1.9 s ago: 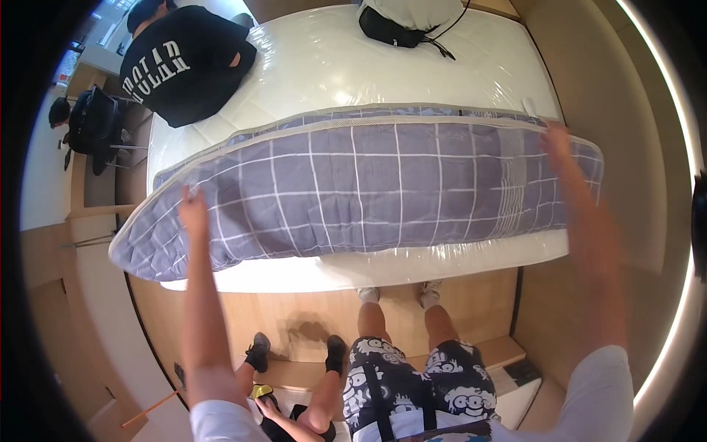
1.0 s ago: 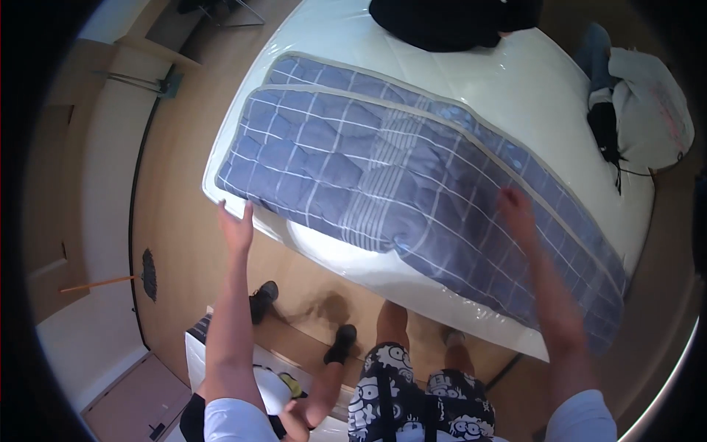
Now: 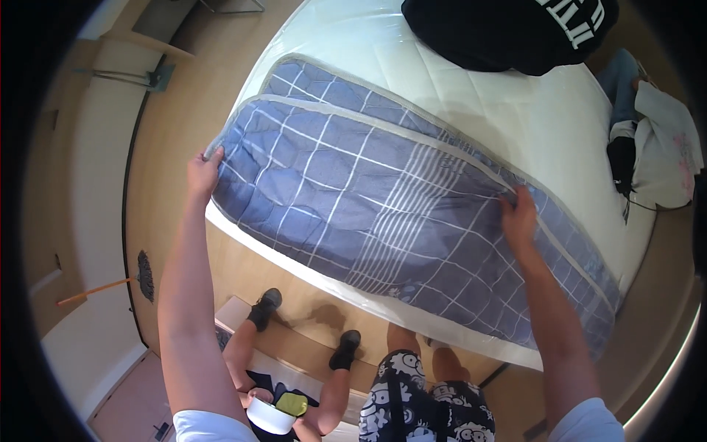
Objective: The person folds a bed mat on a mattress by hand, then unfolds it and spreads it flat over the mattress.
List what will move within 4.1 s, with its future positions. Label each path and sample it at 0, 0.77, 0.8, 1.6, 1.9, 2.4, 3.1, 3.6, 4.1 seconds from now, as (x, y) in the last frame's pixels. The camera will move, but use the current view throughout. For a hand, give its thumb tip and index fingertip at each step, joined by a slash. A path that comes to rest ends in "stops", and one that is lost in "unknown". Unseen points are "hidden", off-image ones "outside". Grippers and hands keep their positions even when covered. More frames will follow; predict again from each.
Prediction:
blue-gray checked quilted bed mat: (442, 227) (434, 231) (434, 233) (387, 195) (301, 212) (295, 212) (304, 210) (307, 214) (309, 251)
left hand: (218, 150)/(213, 152) (185, 132)/(184, 138) (182, 132)/(182, 138) (246, 209)/(216, 204) (271, 261)/(241, 254) (223, 314)/(205, 308) (256, 217)/(228, 190) (233, 191)/(222, 184) (348, 305)/(324, 292)
right hand: (499, 198)/(509, 191) (502, 191)/(526, 176) (507, 191)/(528, 180) (403, 101)/(406, 96) (243, 141)/(244, 130) (365, 239)/(358, 229) (445, 109)/(433, 77) (474, 95)/(471, 82) (455, 292)/(469, 274)

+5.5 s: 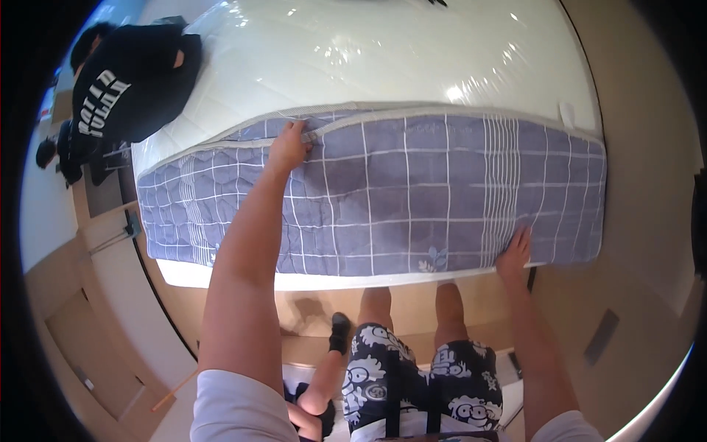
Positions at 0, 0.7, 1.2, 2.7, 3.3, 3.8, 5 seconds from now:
blue-gray checked quilted bed mat: (353, 193) (354, 168) (326, 173) (233, 210) (219, 216) (223, 207) (217, 213)
left hand: (305, 135)/(303, 124) (318, 169)/(294, 160) (384, 236)/(366, 212) (309, 246)/(311, 240) (292, 307)/(298, 305) (246, 306)/(250, 304) (219, 296)/(218, 295)
right hand: (508, 251)/(523, 224) (491, 210)/(499, 186) (513, 188)/(517, 196) (322, 257)/(318, 249) (312, 252)/(312, 235) (288, 242)/(295, 211) (292, 257)/(293, 215)

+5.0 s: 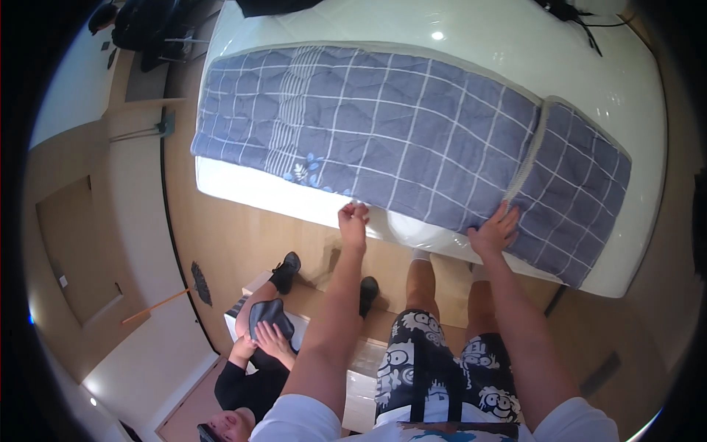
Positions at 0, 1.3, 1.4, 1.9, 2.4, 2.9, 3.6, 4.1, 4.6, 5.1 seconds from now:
blue-gray checked quilted bed mat: (409, 135) (397, 148) (404, 147) (480, 158) (479, 160) (438, 145) (451, 149) (452, 158) (452, 154) (462, 158)
left hand: (360, 206)/(352, 204) (234, 149)/(225, 141) (269, 151)/(260, 135) (381, 198)/(386, 192) (404, 217)/(419, 196) (204, 151)/(210, 144) (383, 189)/(399, 164) (386, 218)/(400, 195) (401, 224)/(410, 200) (420, 240)/(423, 214)
right hand: (471, 229)/(506, 203) (466, 209)/(521, 199) (467, 209)/(522, 200) (466, 207)/(515, 198) (514, 219)/(546, 202) (621, 227)/(619, 219) (499, 201)/(515, 173) (493, 220)/(508, 194) (479, 220)/(493, 189) (467, 228)/(486, 202)

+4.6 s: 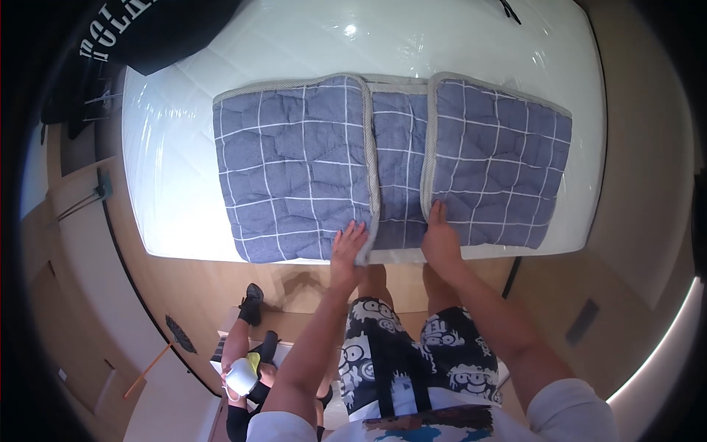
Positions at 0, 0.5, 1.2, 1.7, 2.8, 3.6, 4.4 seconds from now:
blue-gray checked quilted bed mat: (395, 168) (407, 167) (408, 166) (405, 163) (394, 160) (392, 175) (378, 169)
left hand: (361, 253)/(365, 231) (382, 262)/(380, 238) (356, 146)/(346, 126) (380, 199)/(359, 164) (409, 235)/(386, 210) (388, 232)/(385, 232) (253, 225)/(265, 262)
right hand: (435, 232)/(444, 201) (423, 238)/(437, 210) (457, 147)/(476, 126) (431, 177)/(441, 135) (425, 177)/(431, 133) (390, 118)/(393, 89) (428, 105)/(434, 68)

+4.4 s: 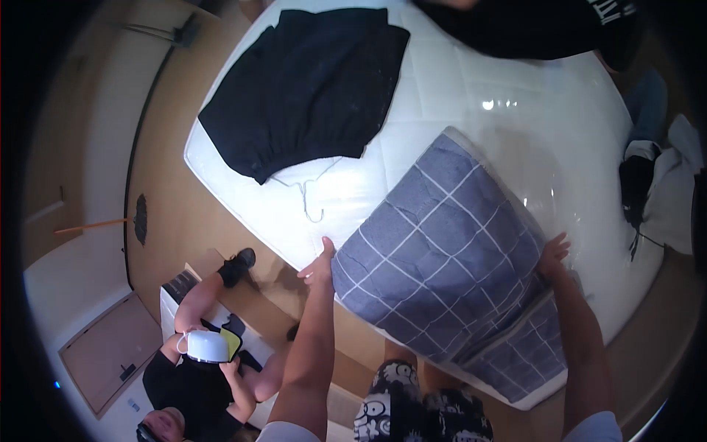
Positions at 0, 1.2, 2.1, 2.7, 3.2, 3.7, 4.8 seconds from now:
blue-gray checked quilted bed mat: (481, 287) (493, 301) (506, 323) (513, 322) (498, 306) (497, 305) (481, 294)
left hand: (326, 235)/(303, 270) (446, 338)/(429, 325) (443, 348)/(454, 336) (501, 347)/(498, 329) (510, 276)/(515, 265) (473, 310)/(466, 284) (462, 288)/(456, 261)
right hand: (534, 253)/(563, 235) (524, 275)/(537, 262) (568, 288)/(580, 280) (504, 332)/(531, 322) (515, 304)/(539, 293) (505, 294)/(538, 285) (402, 394)/(401, 398)

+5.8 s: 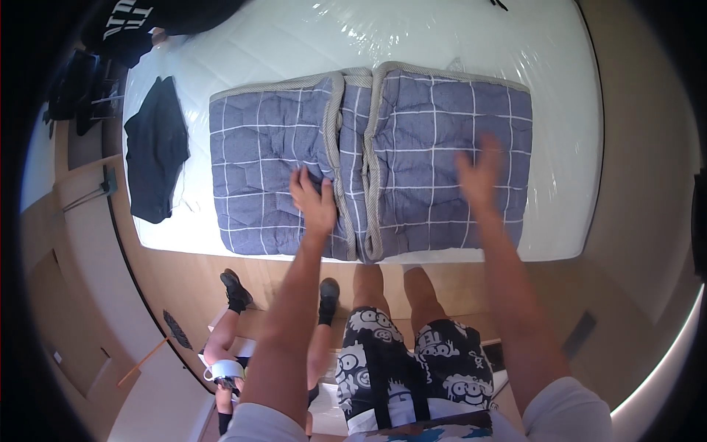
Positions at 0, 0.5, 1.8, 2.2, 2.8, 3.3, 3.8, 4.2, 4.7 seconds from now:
blue-gray checked quilted bed mat: (359, 166) (367, 158) (382, 160) (355, 166) (288, 163) (292, 160) (287, 167) (302, 161) (298, 160)
left hand: (333, 182)/(304, 169) (374, 177)/(345, 177) (380, 195)/(358, 182) (357, 182)/(362, 179) (250, 259)/(267, 242) (231, 231)/(232, 225) (227, 213)/(216, 209) (241, 210)/(241, 201) (348, 303)/(352, 300)
right hand: (458, 156)/(483, 138) (506, 187)/(516, 180) (543, 191)/(545, 179) (396, 208)/(439, 154) (292, 212)/(301, 174) (334, 161)/(376, 137) (357, 171)/(384, 158) (368, 179)/(399, 174) (498, 299)/(501, 296)

